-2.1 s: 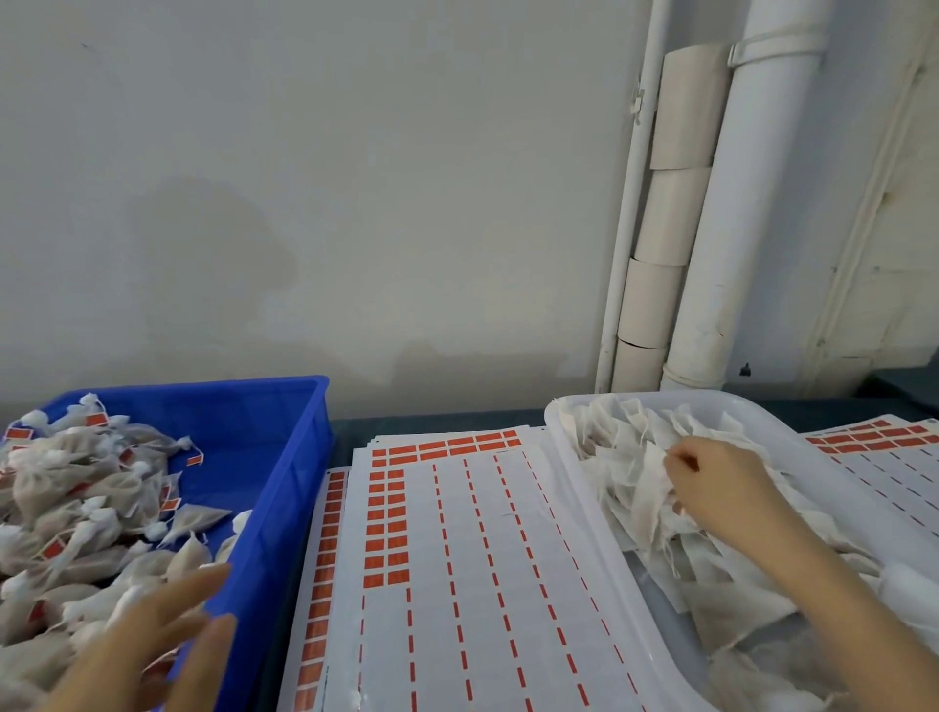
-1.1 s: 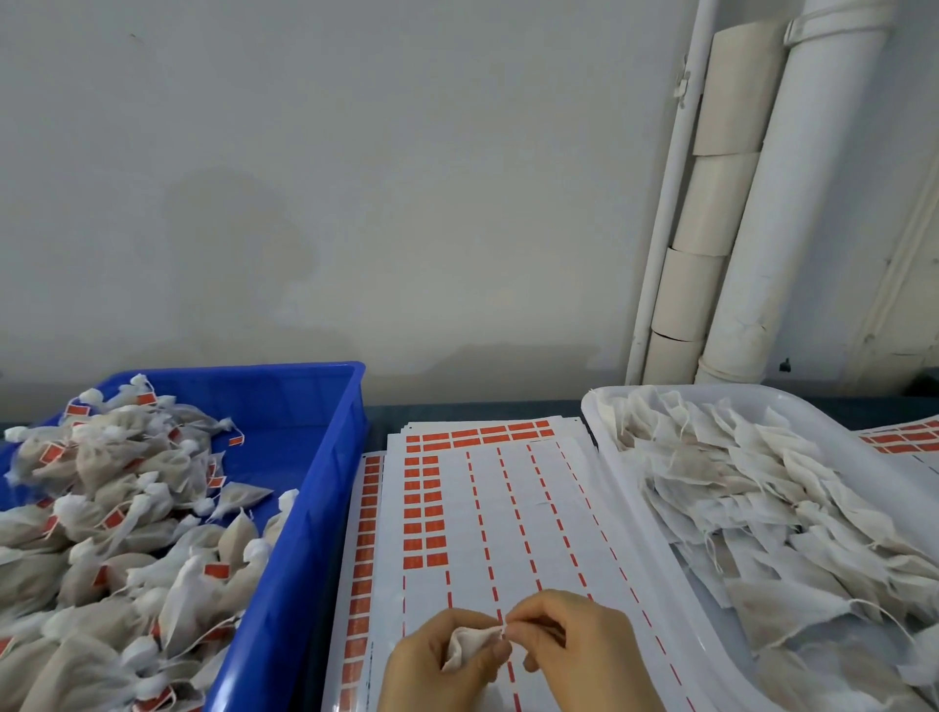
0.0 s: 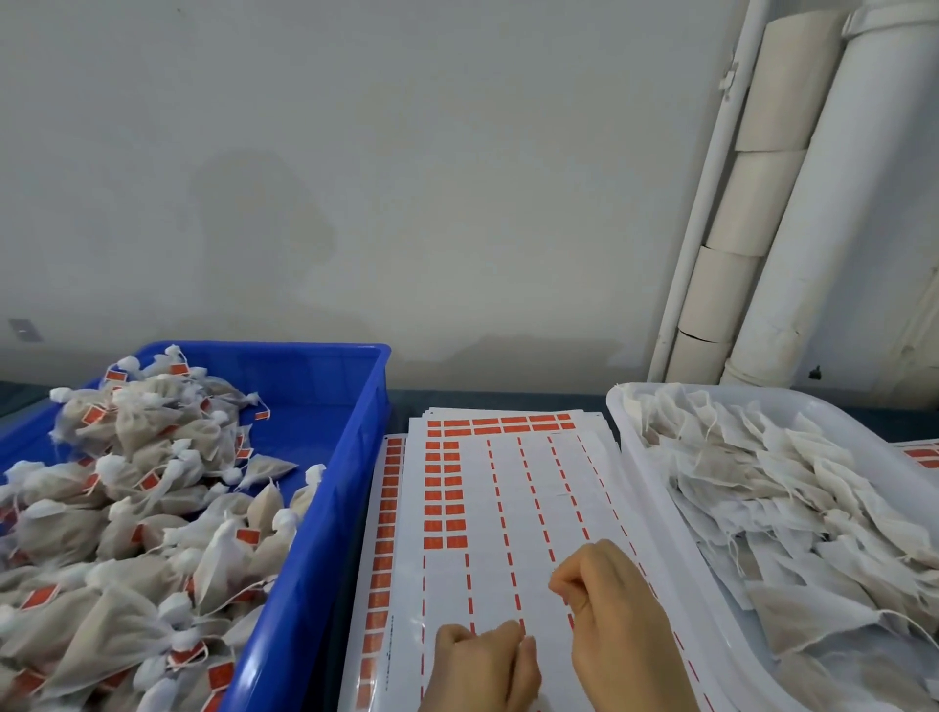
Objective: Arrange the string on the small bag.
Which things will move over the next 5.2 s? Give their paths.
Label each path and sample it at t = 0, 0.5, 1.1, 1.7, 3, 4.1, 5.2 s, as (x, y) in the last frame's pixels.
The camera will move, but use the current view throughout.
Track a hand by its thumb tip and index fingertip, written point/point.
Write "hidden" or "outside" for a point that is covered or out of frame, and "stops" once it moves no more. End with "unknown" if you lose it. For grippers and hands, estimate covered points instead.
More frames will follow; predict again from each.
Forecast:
small white drawstring bag: hidden hidden (517, 635) (494, 681) (510, 621) (504, 646) (524, 622)
left hand: (532, 616)/(521, 654) (528, 610)/(519, 601) (504, 619)/(538, 670) (512, 593)/(535, 627) (490, 578)/(474, 592) (515, 615)/(525, 613) (528, 588)/(533, 587)
right hand: (562, 622)/(561, 609) (573, 567)/(571, 577) (548, 546)/(542, 557) (544, 664)/(553, 652) (522, 597)/(519, 620) (516, 609)/(500, 588) (502, 576)/(512, 582)

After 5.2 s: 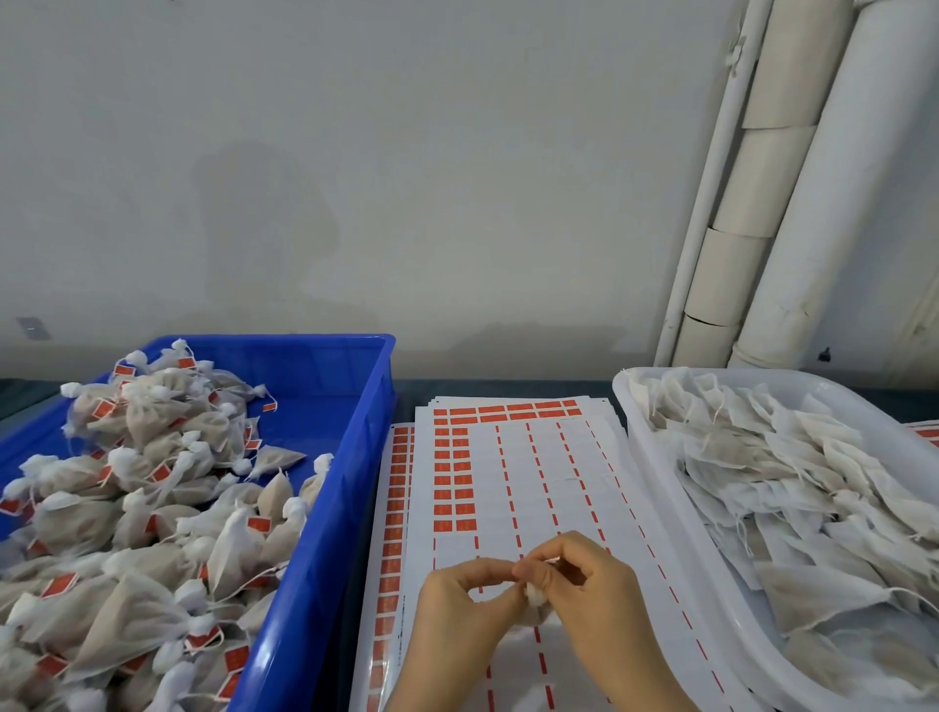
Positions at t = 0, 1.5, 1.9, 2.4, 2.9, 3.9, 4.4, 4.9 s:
small white drawstring bag: (534, 605) (517, 623) (511, 637) (519, 635) (526, 647) (494, 626) (490, 637) (446, 615)
left hand: (537, 572)/(542, 571) (508, 567)/(515, 566) (480, 557)/(512, 572) (524, 598)/(523, 592) (527, 606)/(532, 586) (524, 613)/(506, 583) (498, 548)/(515, 545) (410, 527)/(420, 535)
right hand: (511, 560)/(521, 566) (501, 568)/(498, 556) (523, 534)/(510, 536) (528, 531)/(510, 553) (555, 534)/(535, 545) (529, 509)/(510, 528) (483, 517)/(473, 518) (469, 554)/(490, 504)

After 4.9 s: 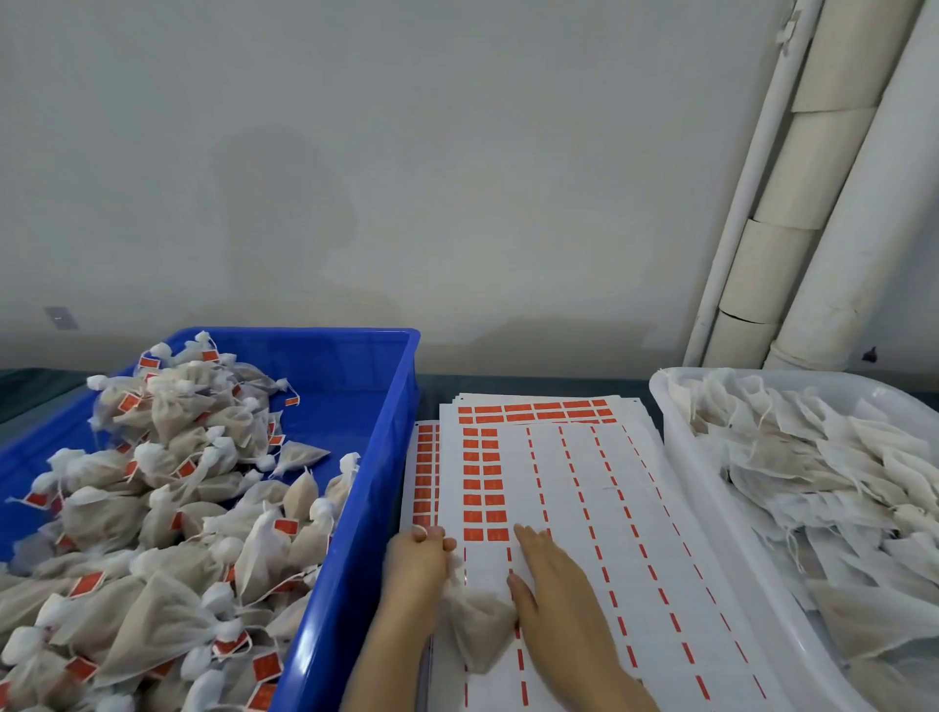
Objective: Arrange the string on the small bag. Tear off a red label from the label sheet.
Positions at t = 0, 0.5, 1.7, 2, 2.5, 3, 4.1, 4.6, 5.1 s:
small white drawstring bag: (477, 624) (492, 631) (474, 639) (476, 640) (476, 641) (474, 645) (476, 650) (480, 650) (499, 648)
red label: (486, 534) (486, 534) (486, 534) (498, 541) (501, 542) (501, 545) (509, 548) (605, 523) (615, 517)
white sheet of red labels: (575, 551) (575, 551) (598, 557) (594, 556) (596, 557) (598, 557) (612, 558) (580, 567) (580, 567)
left hand: (439, 531)/(448, 539) (485, 551)/(444, 547) (468, 543)/(461, 533) (468, 535)/(467, 530) (477, 533)/(480, 530) (476, 538)/(477, 531) (484, 555)/(479, 537) (449, 541)/(442, 526) (511, 548)/(478, 513)
right hand: (502, 562)/(523, 510) (516, 571)/(534, 520) (521, 566)/(527, 528) (474, 549)/(482, 522) (477, 547)/(482, 535) (495, 548)/(491, 531) (508, 550)/(510, 545) (609, 522)/(607, 511) (602, 537)/(603, 532)

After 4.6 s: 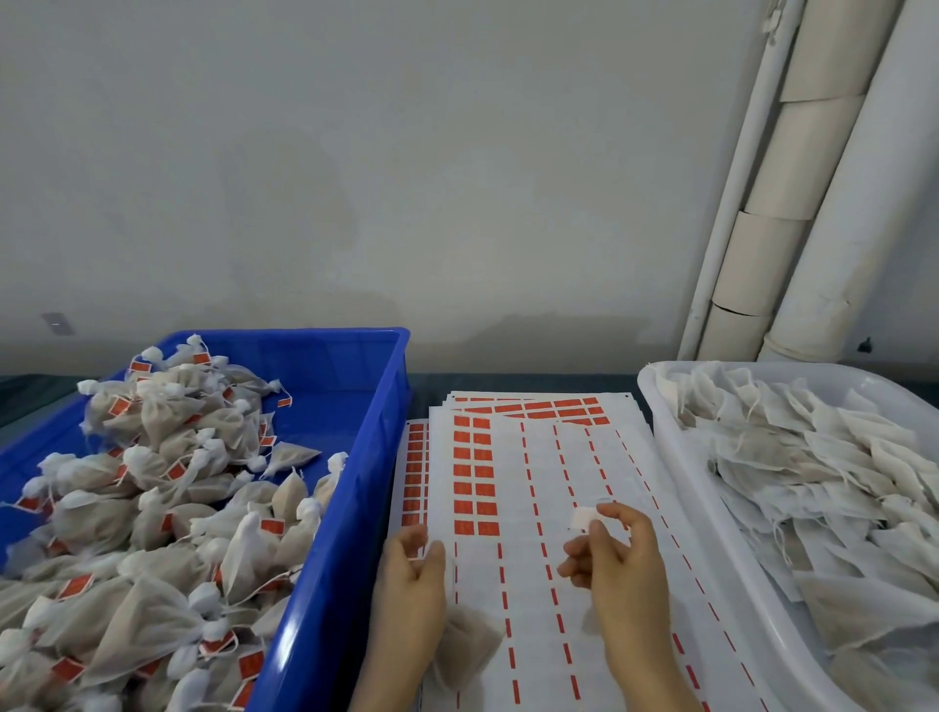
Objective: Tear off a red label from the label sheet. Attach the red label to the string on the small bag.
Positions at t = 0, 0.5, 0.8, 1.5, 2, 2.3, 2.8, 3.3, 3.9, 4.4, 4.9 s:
small white drawstring bag: (465, 646) (481, 644) (495, 641) (516, 647) (537, 664) (557, 642) (552, 647) (556, 655) (554, 661) (550, 656) (545, 647)
red label: (584, 518) (590, 510) (568, 503) (568, 442) (604, 404) (625, 447) (579, 527) (551, 551) (547, 546) stops
left hand: (435, 539)/(429, 524) (493, 544)/(462, 510) (514, 561)/(438, 487) (519, 562)/(518, 548) (540, 535)/(550, 541) (548, 533)/(557, 538) (547, 535)/(560, 539) (550, 541)/(568, 538) (551, 537)/(570, 535) (552, 542)/(572, 535) (549, 542)/(562, 542)
right hand: (594, 517)/(591, 506) (586, 532)/(586, 527) (525, 539)/(567, 506) (499, 502)/(586, 422) (563, 455)/(623, 392) (616, 474)/(623, 465) (580, 534)/(582, 530) (561, 531)/(567, 529) (558, 532)/(562, 527) (553, 534)/(557, 528) (555, 527)/(548, 514)

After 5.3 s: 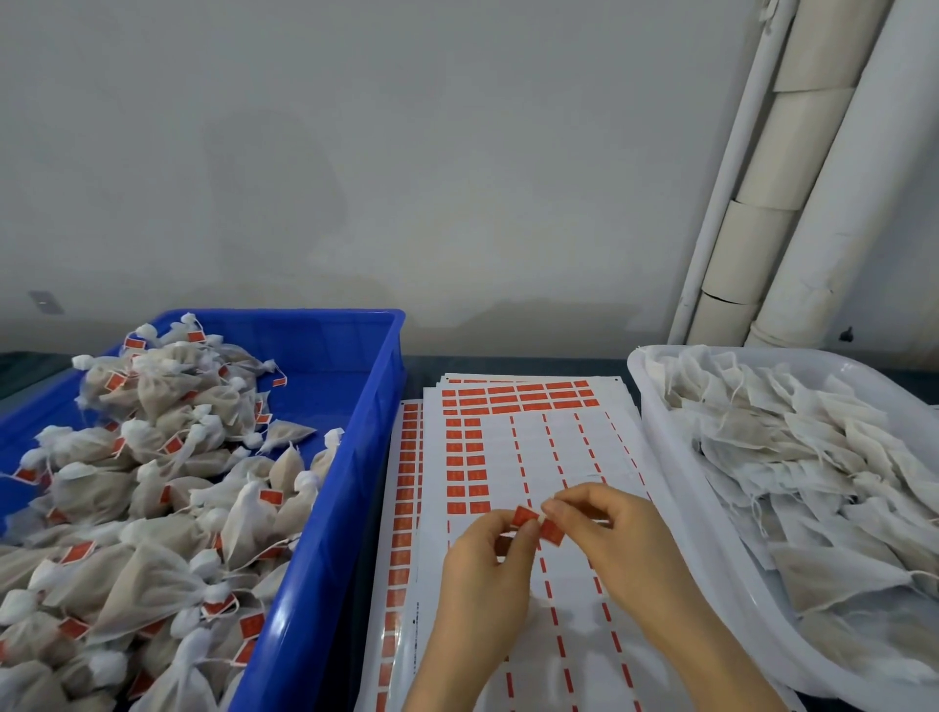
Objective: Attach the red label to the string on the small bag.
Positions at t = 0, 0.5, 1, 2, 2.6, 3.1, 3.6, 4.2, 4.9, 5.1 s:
small white drawstring bag: hidden hidden hidden hidden (522, 614) (527, 617) (534, 617) (538, 616) (516, 598) (512, 588)
red label: (537, 524) (533, 536) (534, 540) (517, 529) (509, 512) (513, 504) (511, 499) (518, 495) (516, 500) (513, 502)
left hand: (530, 508)/(544, 509) (532, 517)/(531, 513) (527, 521)/(536, 506) (530, 536)/(535, 515) (509, 520)/(521, 500) (505, 500)/(519, 486) (502, 496)/(516, 480) (513, 491)/(526, 477) (520, 495)/(533, 490) (531, 497)/(535, 500)
right hand: (544, 495)/(543, 493) (532, 509)/(530, 492) (535, 514)/(536, 534) (521, 500)/(528, 520) (526, 531)/(523, 512) (526, 501)/(525, 494) (526, 497)/(525, 490) (526, 499)/(531, 501) (531, 485)/(523, 489) (535, 487)/(528, 479)

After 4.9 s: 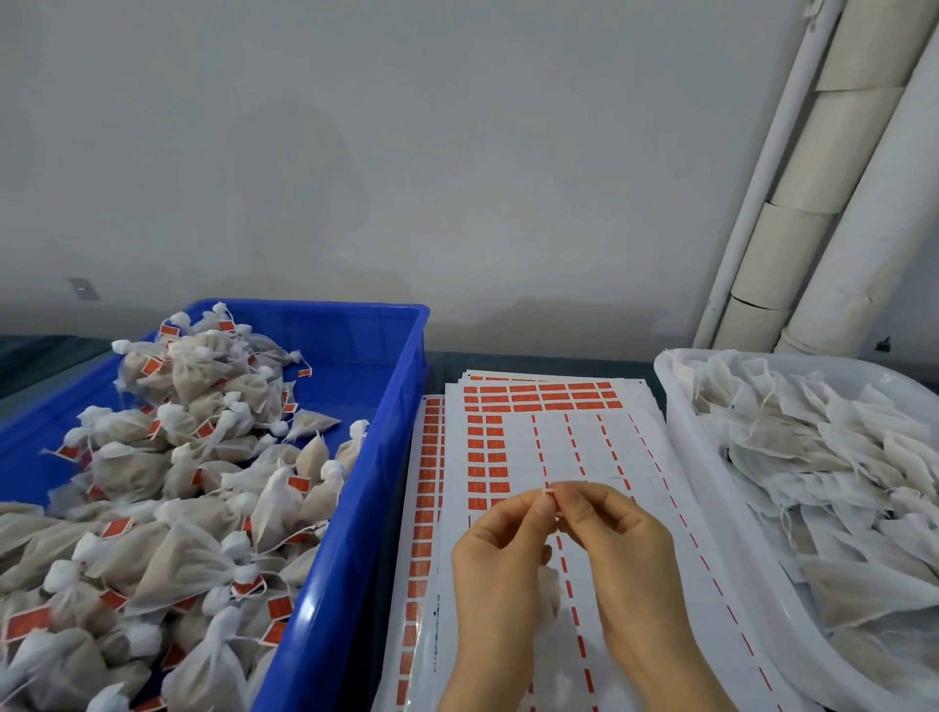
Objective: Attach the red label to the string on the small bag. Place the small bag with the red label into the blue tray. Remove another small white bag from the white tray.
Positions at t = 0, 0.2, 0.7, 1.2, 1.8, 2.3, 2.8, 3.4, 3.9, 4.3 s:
small white drawstring bag: (547, 595) (544, 584) (458, 482) (262, 430) (308, 453) stops
red label: (552, 496) (549, 498) (462, 313) (247, 339) (268, 426) (270, 460) stops
small white drawstring bag: hidden hidden hidden hidden hidden hidden (781, 439) (647, 477) (547, 513) (522, 518)
left hand: (548, 493)/(561, 489) (558, 496)/(563, 499) (476, 310)/(468, 321) (242, 337)/(250, 350) (272, 455)/(259, 454) unknown
right hand: (558, 484)/(551, 488) (564, 486)/(556, 478) (665, 509)/(636, 494) (793, 622)/(762, 622) outside (723, 448)/(728, 425) (793, 414)/(792, 438) (683, 428)/(651, 428) (563, 469)/(552, 463) (561, 482)/(556, 473)

